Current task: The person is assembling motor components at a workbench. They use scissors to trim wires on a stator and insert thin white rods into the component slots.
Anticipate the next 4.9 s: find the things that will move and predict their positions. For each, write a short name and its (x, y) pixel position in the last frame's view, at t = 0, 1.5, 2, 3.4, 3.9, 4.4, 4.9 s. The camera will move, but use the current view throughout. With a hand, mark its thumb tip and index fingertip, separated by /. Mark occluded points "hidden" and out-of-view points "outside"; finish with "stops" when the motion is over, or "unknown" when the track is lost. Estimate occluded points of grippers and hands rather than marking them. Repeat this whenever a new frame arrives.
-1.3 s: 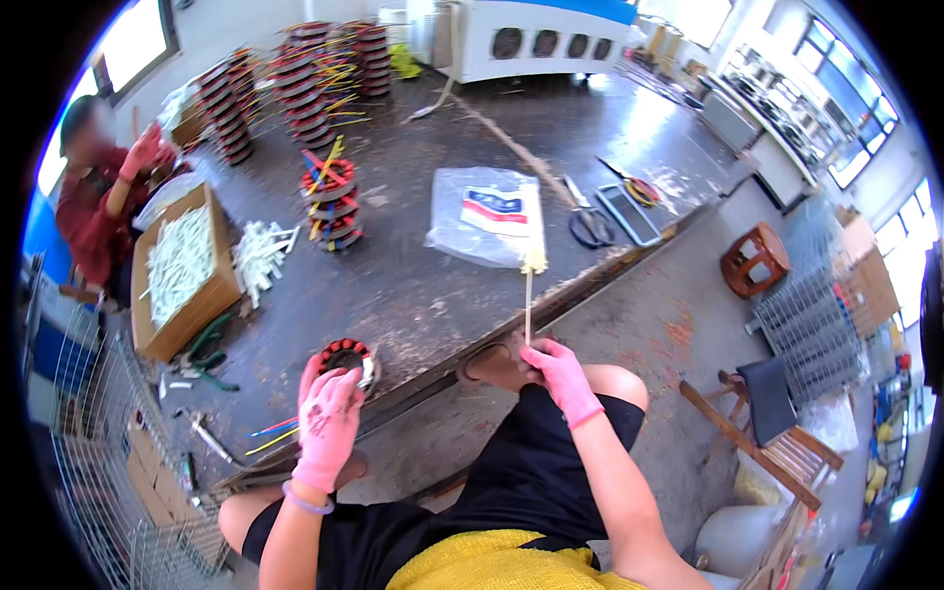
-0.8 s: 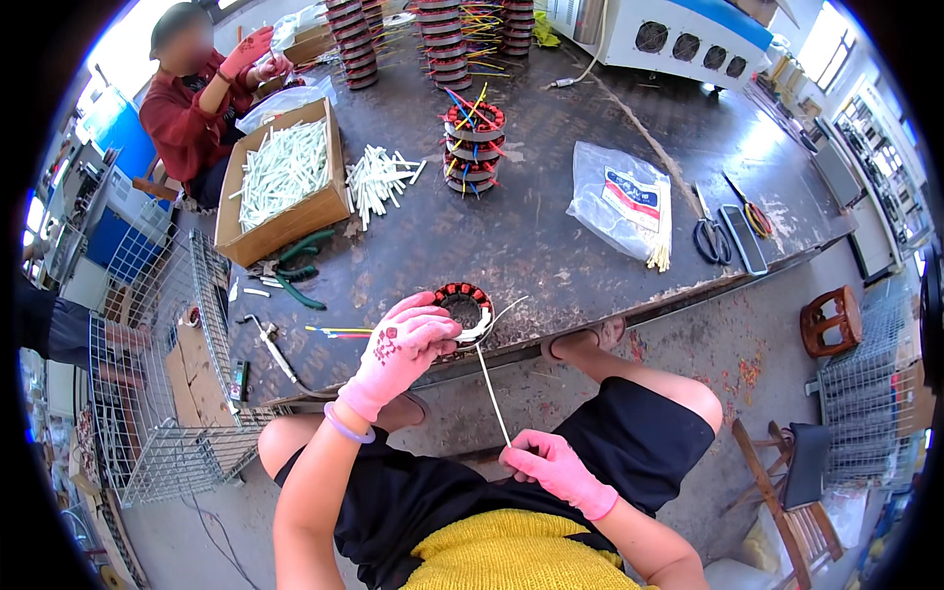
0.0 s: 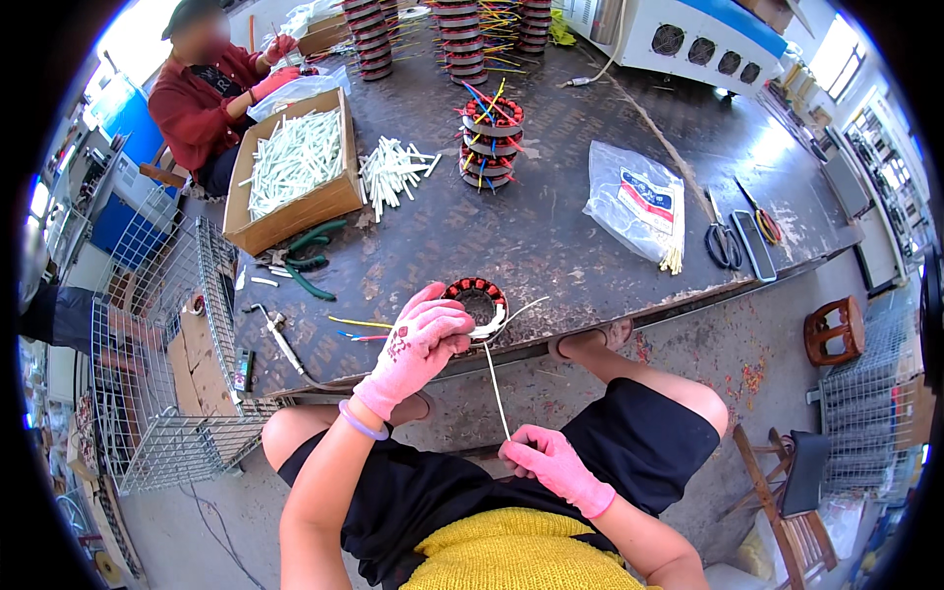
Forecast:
white cable tie: (497, 391) (481, 344) (482, 349) (487, 331) (474, 279) (512, 289) (466, 273)
left hand: (462, 339)/(467, 326) (468, 336)/(466, 322) (460, 338)/(481, 317) (469, 338)/(487, 322) (473, 334)/(478, 320) (475, 340)/(484, 316) (476, 346)/(477, 329)
right hand: (505, 447)/(505, 458) (491, 387)/(491, 366) (491, 360)/(473, 346) (484, 334)/(482, 347) (488, 323)/(488, 312) (489, 340)/(484, 325) (480, 302)/(474, 297)

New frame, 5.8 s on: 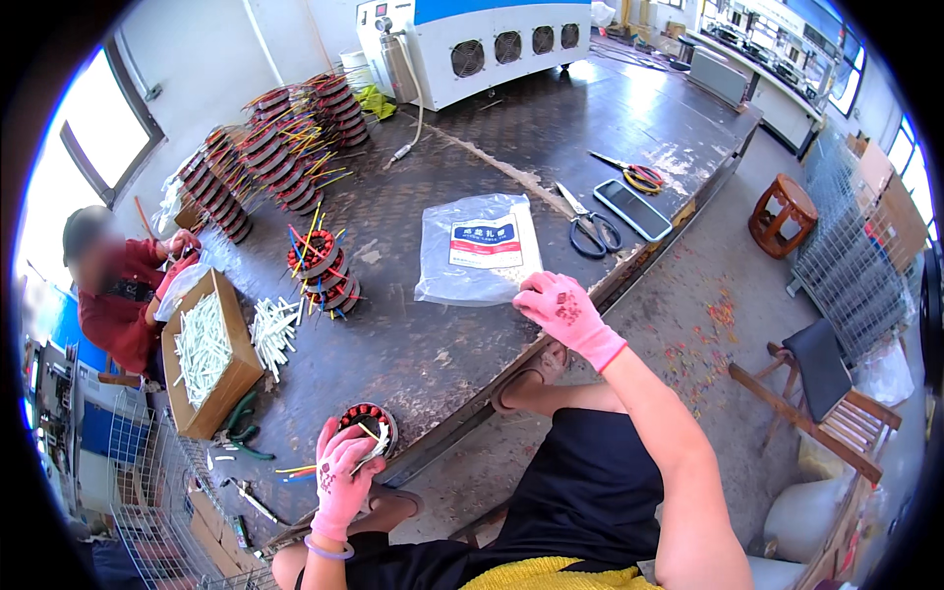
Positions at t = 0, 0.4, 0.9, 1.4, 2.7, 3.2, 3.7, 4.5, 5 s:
white cable tie: hidden (434, 422) (401, 470) (400, 470) (402, 473) (403, 472) (407, 473) (381, 443) (372, 434)
right hand: (522, 311)/(520, 304) (484, 448)/(483, 442) (446, 501)/(448, 500) (444, 502)/(443, 501) (443, 498)/(415, 494) (438, 496)/(413, 491) (432, 494)/(406, 486) (403, 460)/(383, 450) (397, 455)/(386, 445)

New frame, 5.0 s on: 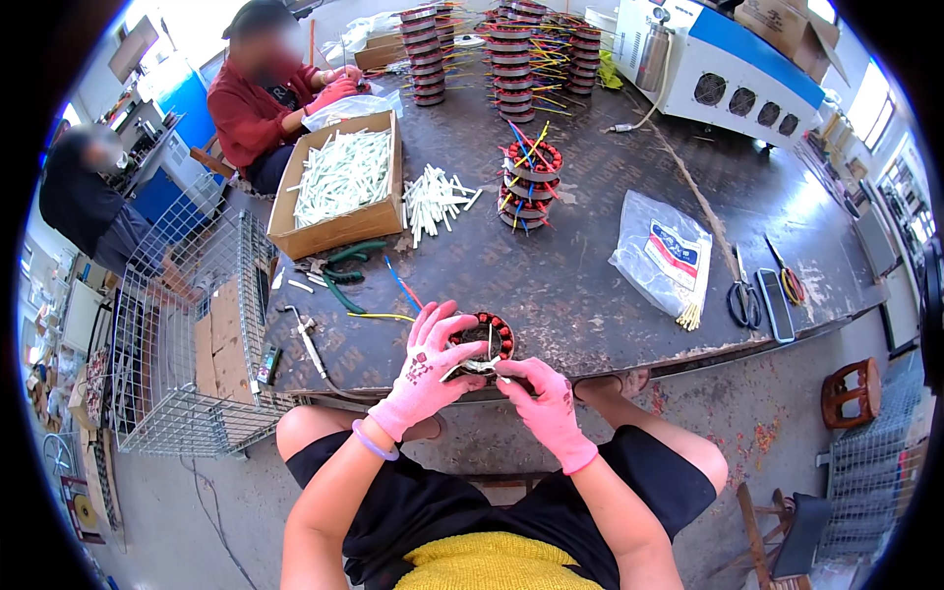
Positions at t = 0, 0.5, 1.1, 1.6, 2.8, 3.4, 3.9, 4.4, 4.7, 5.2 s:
white cable tie: (491, 351) (497, 368) (500, 368) (502, 363) (492, 330) (511, 385) (490, 317) hidden hidden hidden
black-handled scissors: (742, 294) (742, 294) (742, 294) (742, 294) (742, 294) (742, 294) (742, 294) (737, 288) (731, 288) (681, 394)
left hand: (478, 386)/(486, 346) (485, 384)/(492, 352) (490, 384)/(499, 355) (493, 383)/(500, 352) (501, 372)/(497, 357) (493, 386)/(496, 363) (502, 387)/(493, 366) (482, 380)/(478, 359) (462, 374)/(472, 351) (448, 382)/(422, 346)
right hand: (502, 383)/(498, 369) (507, 372)/(498, 374) (515, 367)/(507, 377) (503, 365)/(507, 383) (553, 340)/(548, 326) (518, 384)/(514, 382) (493, 335)/(487, 336) (737, 302)/(750, 303) (725, 297)/(739, 299) (670, 397)/(645, 388)

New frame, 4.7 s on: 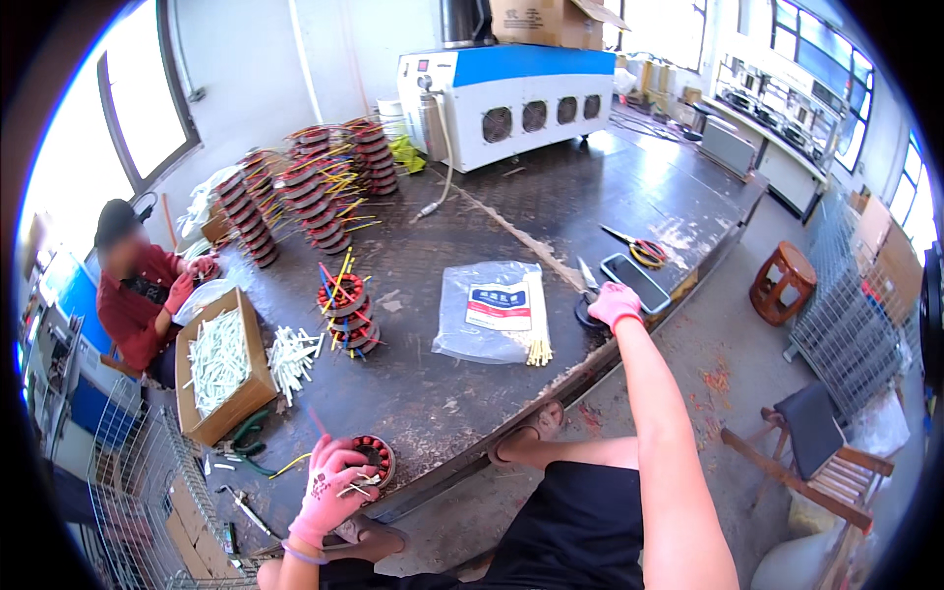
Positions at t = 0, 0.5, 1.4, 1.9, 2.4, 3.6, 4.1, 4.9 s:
black-handled scissors: (590, 296) (556, 433) (413, 516) (416, 523) (396, 519) (362, 516) (356, 517) (539, 380)
bunch of white cable tie ends: hidden hidden (319, 513) (300, 507) (305, 505) (293, 490) stops
left hand: (373, 498)/(369, 477) (363, 510)/(327, 489) (339, 509)/(350, 506) (320, 504)/(325, 495) (319, 496)/(332, 495) (308, 476)/(326, 478) (307, 475)/(324, 477) (295, 475)/(318, 474)
right hand: (588, 308)/(605, 300) (546, 441)/(530, 440) (424, 517)/(446, 547) (433, 532)/(448, 554) (407, 520)/(422, 554) (376, 510)/(374, 549) (370, 504)/(364, 551) (533, 395)/(556, 391)

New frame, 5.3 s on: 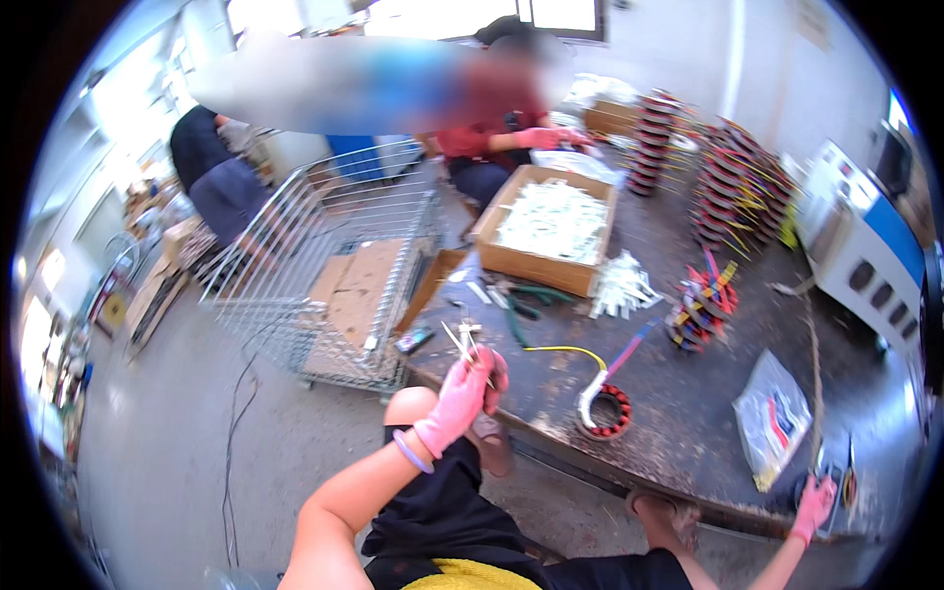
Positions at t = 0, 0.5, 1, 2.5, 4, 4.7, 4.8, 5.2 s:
red-wound stator with loose colored leads: (711, 294) (711, 294) (711, 294) (711, 294) (593, 417) (599, 416) stops
left hand: (486, 349)/(498, 370) (408, 273)/(380, 253) (569, 426)/(594, 406) (548, 387)/(555, 336) (572, 406)/(569, 392) (589, 440)/(587, 428) (590, 440)/(588, 428) (604, 444)/(592, 434)
right hand: (813, 480)/(824, 478) (661, 438)/(668, 419) (612, 420)/(624, 421) (600, 381)/(601, 367) (586, 411)/(599, 413) (615, 417)/(611, 409) (616, 419)/(612, 409) (621, 416)/(621, 407)

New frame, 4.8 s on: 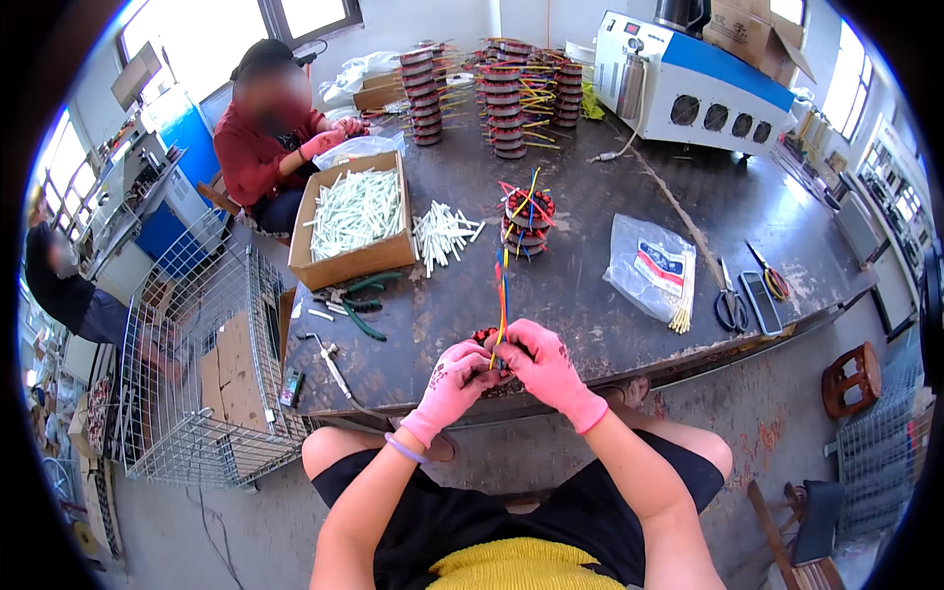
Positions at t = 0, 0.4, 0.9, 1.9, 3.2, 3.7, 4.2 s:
red-wound stator with loose colored leads: (496, 355) (496, 354) (497, 358) (493, 354) (490, 346) (478, 347) (491, 345)
handful of thin white tubes: hidden hidden hidden hidden hidden (377, 205) (527, 247)
left hand: (494, 381)/(485, 371) (508, 378)/(493, 375) (521, 389)/(506, 363) (508, 368)/(508, 362) (524, 389)/(523, 372) (517, 387)/(517, 369) (508, 368)/(509, 365)
right hand: (501, 350)/(493, 342) (504, 345)/(501, 337) (530, 337)/(519, 319) (520, 332)/(506, 314) (380, 226)/(395, 218) (375, 220)/(382, 213) (513, 255)/(512, 252)

